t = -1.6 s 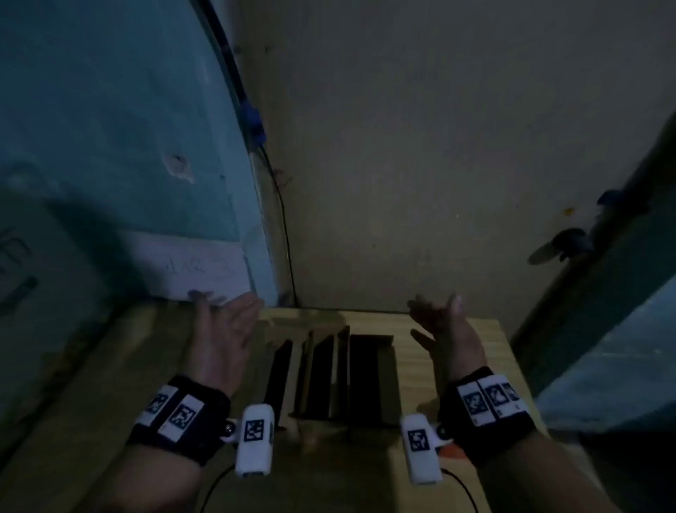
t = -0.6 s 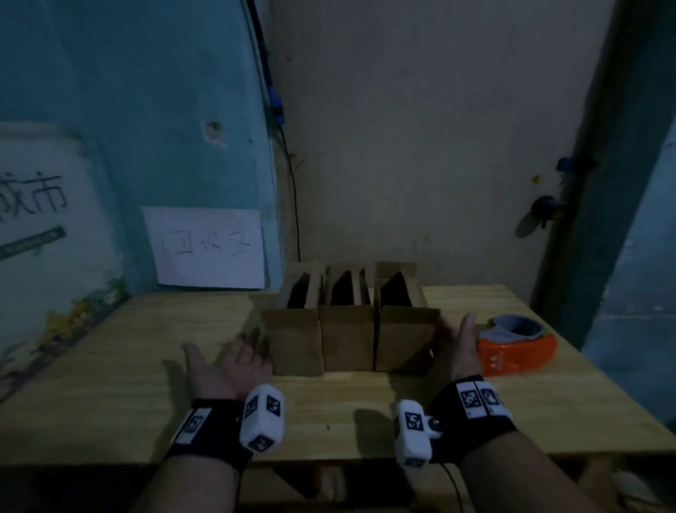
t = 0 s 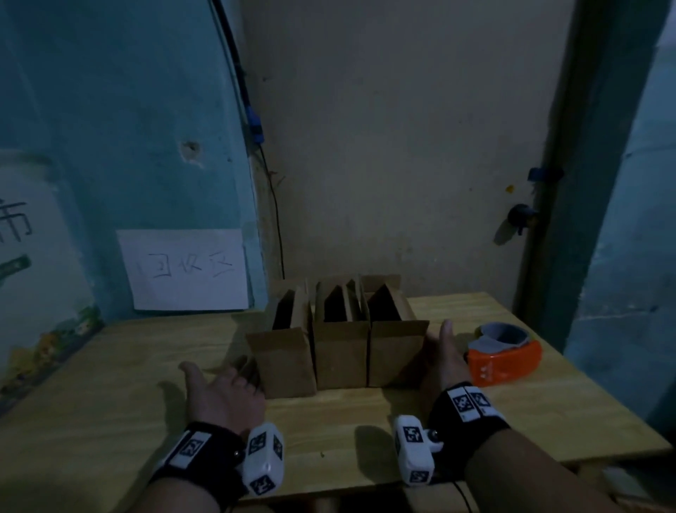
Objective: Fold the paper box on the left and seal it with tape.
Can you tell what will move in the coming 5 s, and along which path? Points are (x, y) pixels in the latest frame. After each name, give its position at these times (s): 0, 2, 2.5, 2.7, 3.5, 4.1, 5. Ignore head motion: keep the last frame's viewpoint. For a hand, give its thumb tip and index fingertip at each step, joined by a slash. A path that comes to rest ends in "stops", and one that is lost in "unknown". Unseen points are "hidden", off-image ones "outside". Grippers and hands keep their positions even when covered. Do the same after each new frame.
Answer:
small brown cardboard box: (284, 344) (284, 344) (284, 344) (284, 344) (289, 319) (277, 313) (254, 322)
small brown cardboard box: (340, 336) (340, 336) (340, 336) (340, 336) (350, 303) stops
left hand: (183, 355)/(238, 371) (222, 306)/(262, 322) (257, 309)/(275, 321) (268, 314)/(279, 314) (256, 310)/(273, 314) (278, 316)/(257, 314) (216, 314)/(238, 319)
right hand: (443, 315)/(407, 328) (460, 275)/(443, 272) (312, 302)/(304, 329) (330, 304)/(307, 321) (330, 301)/(308, 304) (295, 326)/(272, 337) (303, 317)/(306, 304)

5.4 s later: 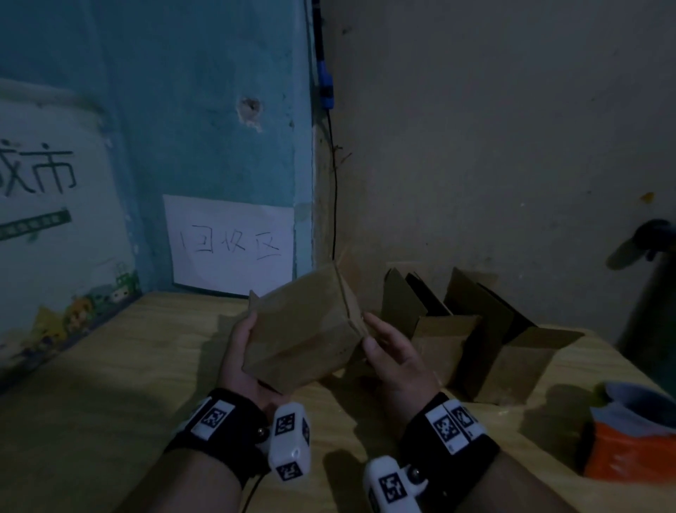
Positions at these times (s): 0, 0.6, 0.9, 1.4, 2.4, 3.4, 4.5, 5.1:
small brown cardboard box: (304, 326) (310, 331) (313, 331) (311, 332) (306, 329) (309, 331) (313, 322) (322, 319)
right hand: (361, 338)/(366, 312) (368, 333)/(365, 320) (370, 329)/(370, 314) (370, 339)/(365, 337) (364, 339)/(369, 318) (361, 354)/(364, 333) (363, 357)/(366, 321) (362, 371)/(369, 335)

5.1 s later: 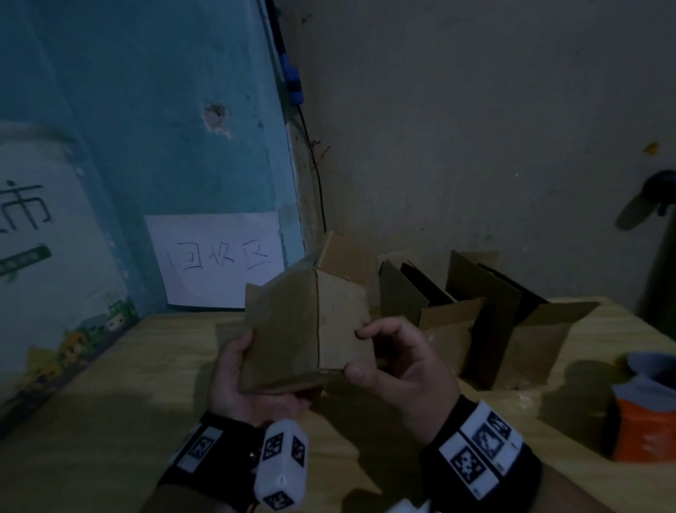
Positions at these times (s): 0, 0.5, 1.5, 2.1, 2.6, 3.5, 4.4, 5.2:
right hand: (353, 378)/(360, 336) (347, 375)/(359, 345) (363, 366)/(363, 350) (363, 359)/(364, 346) (361, 359)/(367, 351) (366, 349)/(366, 335) (373, 345)/(367, 354) (363, 357)/(367, 355)

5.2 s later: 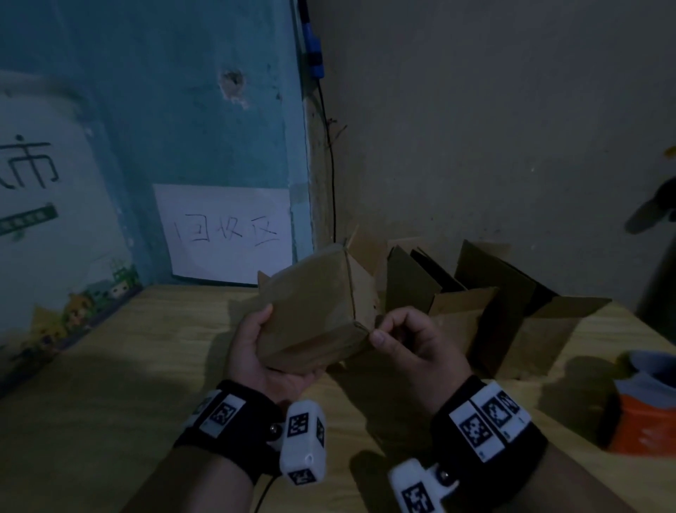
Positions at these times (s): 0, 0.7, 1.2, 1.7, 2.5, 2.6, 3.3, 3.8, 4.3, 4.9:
small brown cardboard box: (318, 307) (321, 309) (317, 308) (315, 308) (303, 298) (306, 298) (297, 297) (282, 297) (271, 295) (279, 297)
strip of clear tape: hidden hidden hidden (380, 317) (350, 337) (351, 330) (362, 329) (366, 327) (365, 319) (348, 346)
left hand: (275, 305)/(295, 311) (281, 305)/(298, 311) (274, 303)/(295, 310) (273, 306)/(299, 308) (269, 296)/(294, 304) (268, 296)/(295, 304) (242, 289)/(280, 295) (248, 303)/(303, 279) (265, 295)/(264, 294) (276, 299)/(256, 286)
right hand: (373, 337)/(377, 336) (378, 333)/(376, 330) (382, 328)/(375, 334) (384, 327)/(393, 319) (356, 351)/(362, 322) (361, 346)/(370, 310) (389, 315)/(386, 323) (385, 312)/(375, 304) (382, 315)/(378, 309) (358, 336)/(365, 354)

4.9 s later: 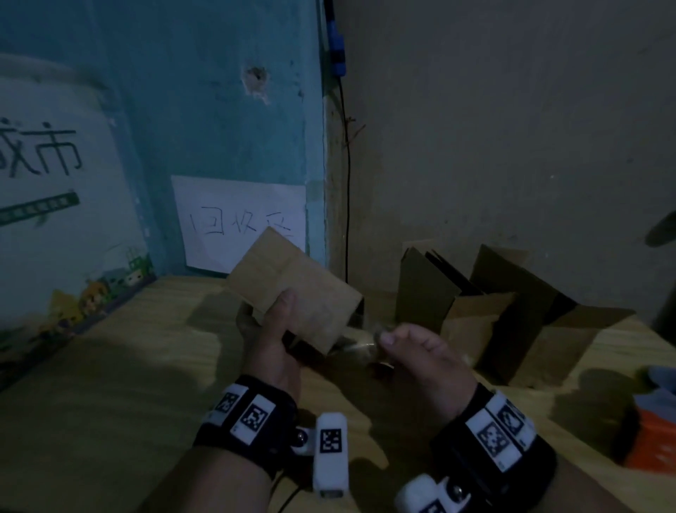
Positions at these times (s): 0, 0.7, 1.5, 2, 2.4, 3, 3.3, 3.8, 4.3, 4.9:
small brown cardboard box: (296, 292) (295, 291) (286, 296) (307, 300) (316, 307) (346, 311) (357, 305) (363, 305) (365, 323) (344, 320)
strip of clear tape: (364, 345) (410, 328) (397, 343) (382, 334) hidden hidden hidden hidden (426, 315) (409, 310)
left hand: (295, 294)/(272, 280) (292, 297)/(265, 285) (270, 288)/(285, 295) (266, 284)/(314, 299) (254, 289)/(330, 309) (293, 284)/(349, 319) (304, 277)/(286, 277) (333, 317)/(330, 291) (347, 334)/(325, 298) (294, 328)/(308, 302)
right hand: (376, 335)/(381, 354) (399, 324)/(401, 351) (391, 344)/(397, 360) (383, 315)/(371, 354) (370, 339)/(393, 322) (389, 326)/(401, 310) (388, 332)/(412, 305) (392, 331)/(415, 300) (381, 348)/(417, 313) (410, 327)/(398, 304)

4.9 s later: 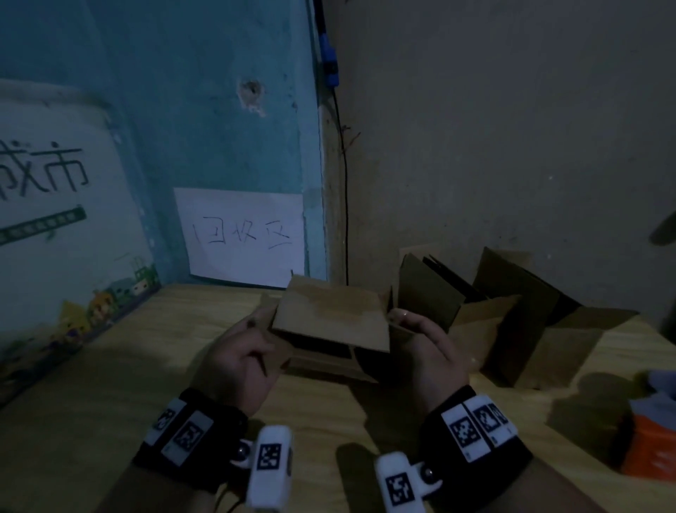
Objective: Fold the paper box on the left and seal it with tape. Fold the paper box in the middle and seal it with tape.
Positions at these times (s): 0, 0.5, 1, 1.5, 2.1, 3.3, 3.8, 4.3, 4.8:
small brown cardboard box: (333, 328) (306, 342) (310, 346) (288, 323) (265, 333) (249, 325) stops
strip of clear tape: (399, 316) (373, 326) (406, 314) (384, 318) (367, 364) (360, 360) (380, 356) hidden hidden
left hand: (286, 336)/(301, 310) (255, 304)/(288, 314) (250, 335)/(271, 343) (247, 335)/(263, 338) (257, 338)/(245, 330) unknown
right hand: (402, 334)/(390, 310) (375, 351)/(367, 325) (369, 350)/(401, 305) (390, 320)/(385, 309) (373, 352)/(382, 347) (386, 345)/(375, 350) (406, 325)/(395, 337) (511, 288)/(514, 277) (483, 311)/(508, 261)

